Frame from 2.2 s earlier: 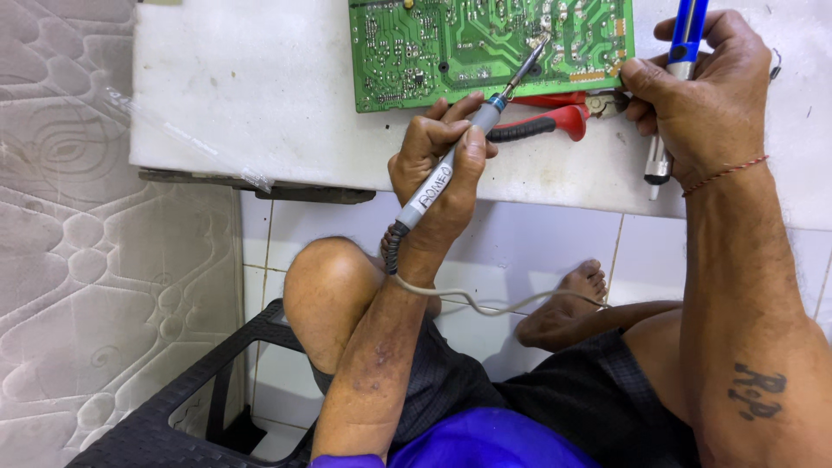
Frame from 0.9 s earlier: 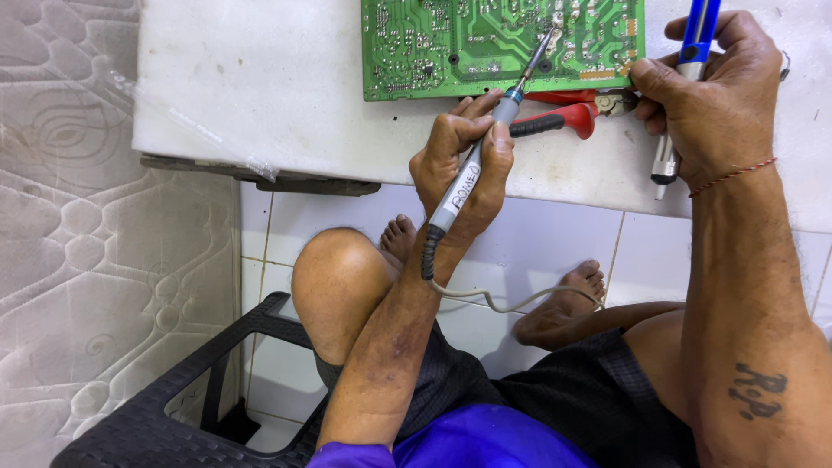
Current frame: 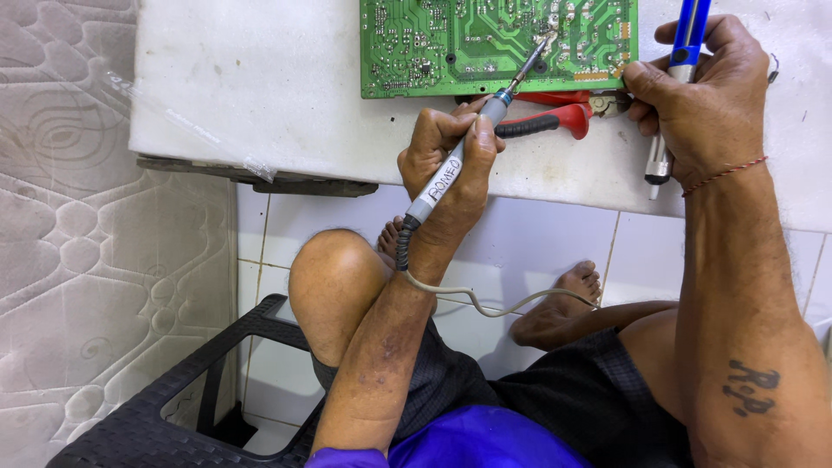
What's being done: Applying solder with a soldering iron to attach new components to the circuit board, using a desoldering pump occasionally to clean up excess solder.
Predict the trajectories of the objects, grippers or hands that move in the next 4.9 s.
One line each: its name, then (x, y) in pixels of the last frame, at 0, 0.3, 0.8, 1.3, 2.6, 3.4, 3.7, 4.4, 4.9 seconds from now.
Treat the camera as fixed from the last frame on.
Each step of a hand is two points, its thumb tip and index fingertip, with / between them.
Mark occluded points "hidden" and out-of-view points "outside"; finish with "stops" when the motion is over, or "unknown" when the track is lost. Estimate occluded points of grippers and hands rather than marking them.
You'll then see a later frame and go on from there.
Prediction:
grey soldering iron: (463, 149) (461, 148) (471, 150) (469, 132) (737, 139) hidden hidden outside outside
blue and silver desoldering pump: (679, 78) (678, 77) (680, 77) (698, 77) (687, 110) (687, 110) (671, 124) (660, 53) (599, 51)
left hand: (484, 125)/(474, 133) (481, 121)/(469, 129) (490, 132)/(479, 133) (484, 124)/(466, 118) (762, 154)/(751, 107) (786, 119)/(728, 133) (746, 133)/(661, 156) (710, 33)/(667, 92) (660, 41)/(648, 33)
right hand: (622, 67)/(661, 37) (622, 64)/(661, 37) (621, 65)/(662, 37) (666, 44)/(686, 35) (752, 173)/(780, 107) unknown

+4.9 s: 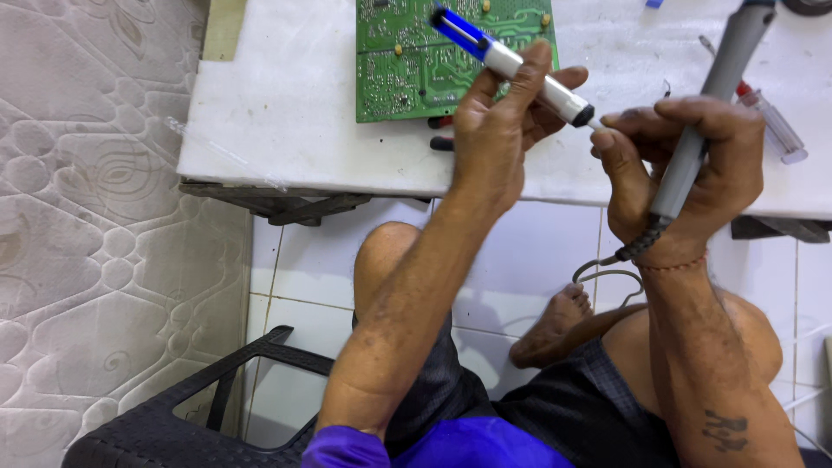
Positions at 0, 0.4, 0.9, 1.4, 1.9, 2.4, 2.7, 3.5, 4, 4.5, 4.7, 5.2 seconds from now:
grey soldering iron: (719, 85) (672, 91) (661, 89) (652, 88) (677, 81) (672, 79) (641, 86) (666, 85) (693, 90) (608, 105) (605, 108) (590, 120)
blue and silver desoldering pump: (512, 66) (502, 84) (497, 81) (477, 62) (471, 72) (499, 87) (551, 123) (543, 101) (424, 85) (428, 73) (436, 78) (469, 79)
left hand: (543, 53)/(544, 54) (511, 58)/(531, 83) (510, 58)/(522, 73) (509, 52)/(510, 68) (507, 70)/(505, 72) (545, 114)/(528, 103) (573, 156)/(556, 136) (504, 12)/(557, 32) (400, 38)/(388, 42) (393, 24)/(389, 14) (397, 29)/(394, 10) (474, 55)/(491, 69)
right hand: (601, 123)/(675, 113) (592, 137)/(658, 107) (577, 132)/(642, 97) (577, 127)/(634, 98) (568, 123)/(641, 102) (571, 127)/(647, 90) (552, 139)/(614, 95) (563, 141)/(638, 100) (613, 107)/(667, 81) (531, 169)/(585, 123) (524, 166)/(580, 127) (528, 166)/(559, 144)

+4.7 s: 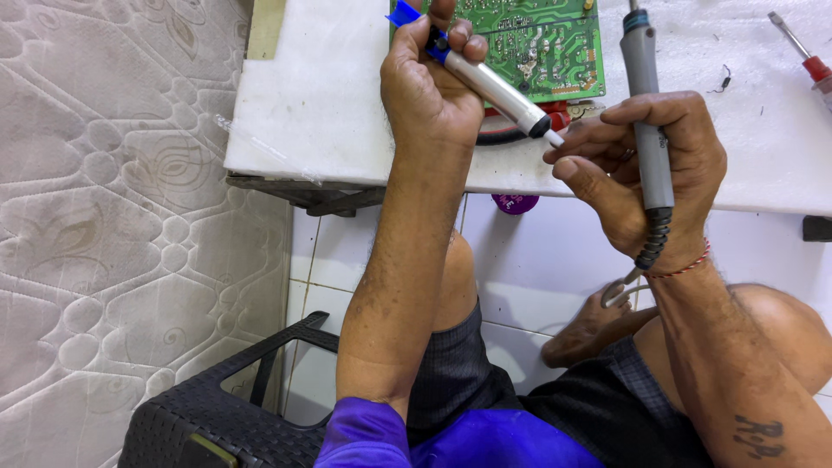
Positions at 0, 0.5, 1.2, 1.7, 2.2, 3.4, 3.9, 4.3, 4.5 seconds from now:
grey soldering iron: (646, 101) (628, 115) (662, 94) (660, 99) (696, 80) (742, 132) (770, 147) (808, 53) (807, 84)
blue and silver desoldering pump: (468, 70) (501, 72) (446, 74) (467, 97) (475, 117) (513, 112) (500, 114) (492, 39) (490, 20)
left hand: (429, 22)/(426, 3) (506, 49)/(524, 62) (460, 62)/(470, 71) (490, 74)/(492, 89) (504, 97)/(487, 102) (511, 89)/(532, 100) (519, 83)/(532, 92) unknown
right hand: (555, 163)/(617, 122) (559, 164)/(594, 141) (576, 135)/(619, 115) (576, 134)/(611, 120) (612, 124)/(655, 97) (634, 127)/(723, 103) (637, 146)/(742, 127) (802, 139)/(771, 146) (808, 129)/(799, 108)

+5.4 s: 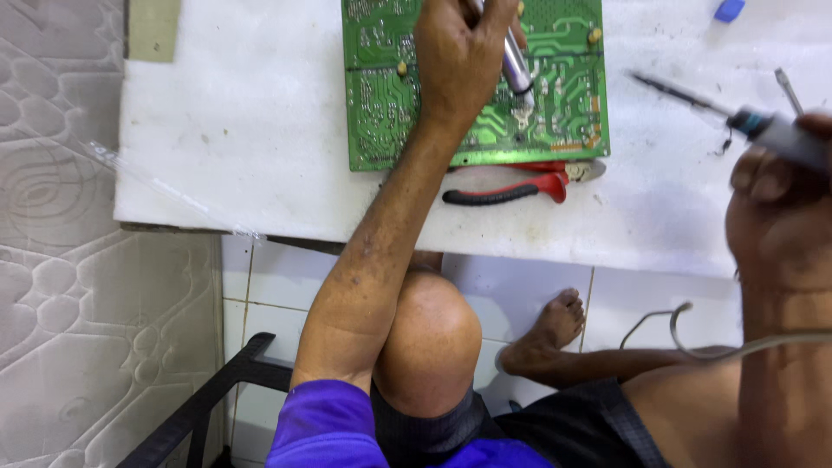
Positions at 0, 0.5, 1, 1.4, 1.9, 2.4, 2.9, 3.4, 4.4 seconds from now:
grey soldering iron: (799, 146) (739, 207) (721, 190) (696, 188) (691, 172) (693, 152) (693, 155) (694, 172) (683, 179)
blue and silver desoldering pump: (501, 36) (486, 32) (486, 24) (484, 23) (485, 23) (492, 27) (492, 25) (494, 26) (499, 31)
left hand: outside/(507, 8) outside/(501, 5) outside/(495, 4) outside/(481, 10) outside/(493, 16) outside/(496, 20) stops
right hand: outside/(799, 127) (740, 177)/(717, 173) (713, 177)/(711, 173) (680, 163)/(685, 175) (665, 146)/(673, 169) (669, 132)/(680, 157) (658, 138)/(681, 149) (650, 145)/(669, 160) (643, 154)/(667, 164)

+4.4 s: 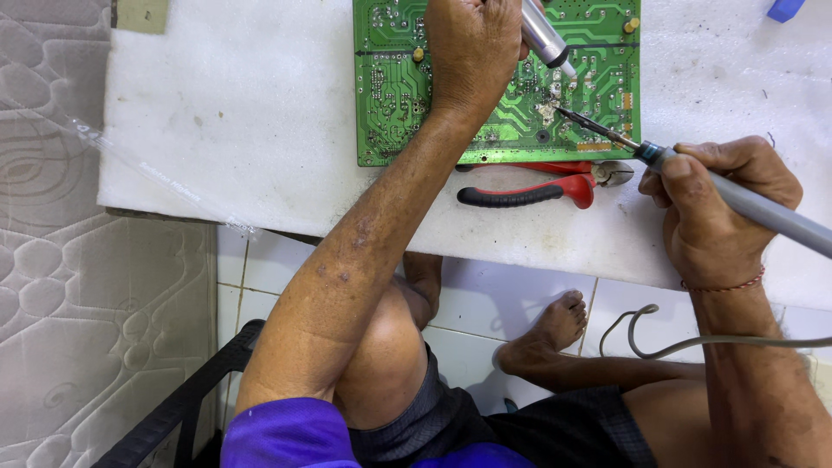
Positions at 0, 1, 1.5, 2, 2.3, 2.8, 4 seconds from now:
grey soldering iron: (715, 186) (705, 203) (726, 175) (726, 167) (730, 158) (727, 164) (732, 166)
right hand: (672, 157)/(697, 169) (658, 171)/(683, 180) (690, 139)/(718, 160) (692, 135)/(719, 158) (701, 129)/(719, 159) (699, 131)/(715, 163) (702, 136)/(721, 166)

